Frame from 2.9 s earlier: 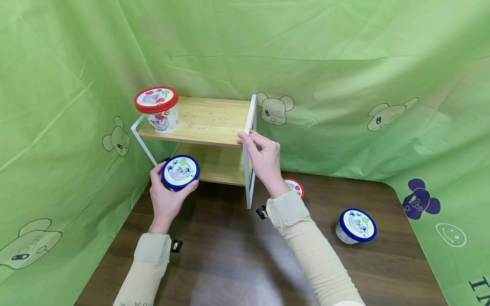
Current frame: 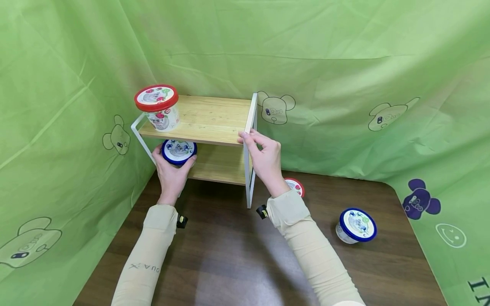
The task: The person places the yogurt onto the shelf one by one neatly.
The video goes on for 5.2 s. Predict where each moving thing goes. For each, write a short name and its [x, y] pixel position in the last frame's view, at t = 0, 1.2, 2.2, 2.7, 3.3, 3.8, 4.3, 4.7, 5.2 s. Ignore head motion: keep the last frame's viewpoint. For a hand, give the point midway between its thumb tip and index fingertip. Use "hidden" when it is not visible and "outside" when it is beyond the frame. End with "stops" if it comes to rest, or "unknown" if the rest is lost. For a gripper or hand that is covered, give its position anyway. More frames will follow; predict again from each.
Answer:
left hand: [182, 150] [181, 148] [165, 143] [156, 144] [148, 145] [138, 131] [141, 126] [144, 125] [146, 126]

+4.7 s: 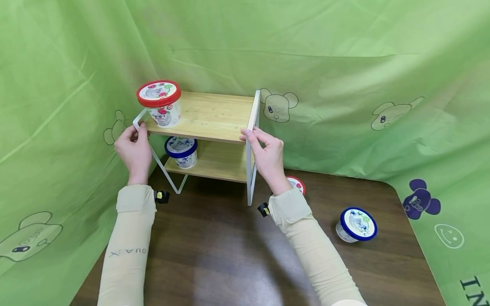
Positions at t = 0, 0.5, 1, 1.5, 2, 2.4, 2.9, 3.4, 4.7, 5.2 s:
red-lidded yogurt cup: [296, 187] [296, 187] [296, 187] [296, 187] [296, 187] [296, 187] [296, 187] [296, 187] [286, 192] [286, 192]
right hand: [248, 132] [248, 133] [248, 133] [251, 131] [274, 132] [282, 137] [287, 146] [293, 157] [297, 184] [296, 187]

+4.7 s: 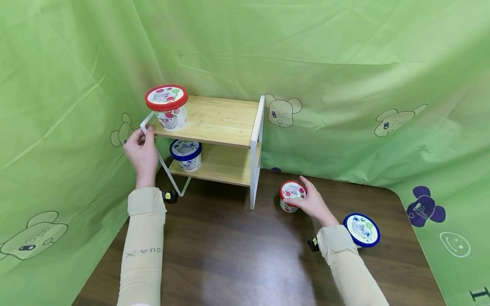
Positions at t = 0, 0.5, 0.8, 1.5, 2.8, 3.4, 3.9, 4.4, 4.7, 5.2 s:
red-lidded yogurt cup: [292, 196] [292, 196] [292, 195] [292, 194] [295, 190] [294, 187] [292, 185] [290, 183] stops
right hand: [300, 188] [299, 192] [299, 193] [299, 192] [301, 188] [300, 185] [298, 182] [296, 180] stops

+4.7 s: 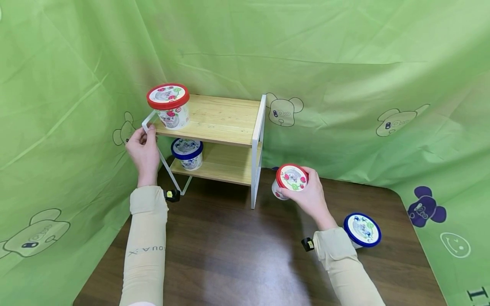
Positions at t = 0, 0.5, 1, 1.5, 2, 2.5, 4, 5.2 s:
red-lidded yogurt cup: [291, 181] [290, 180] [289, 179] [285, 176] [280, 175] [273, 176] [249, 181] [226, 169]
right hand: [295, 179] [295, 178] [294, 177] [289, 176] [282, 174] [275, 176] [248, 180] [226, 168]

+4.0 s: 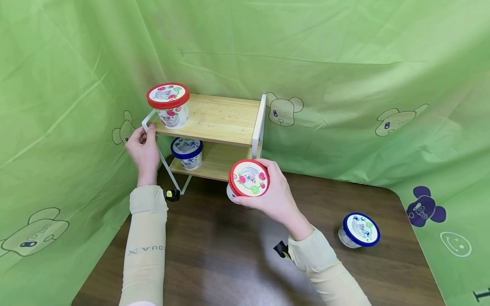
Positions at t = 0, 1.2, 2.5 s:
red-lidded yogurt cup: [249, 180] [226, 169] [219, 138]
right hand: [249, 179] [226, 168] [218, 135]

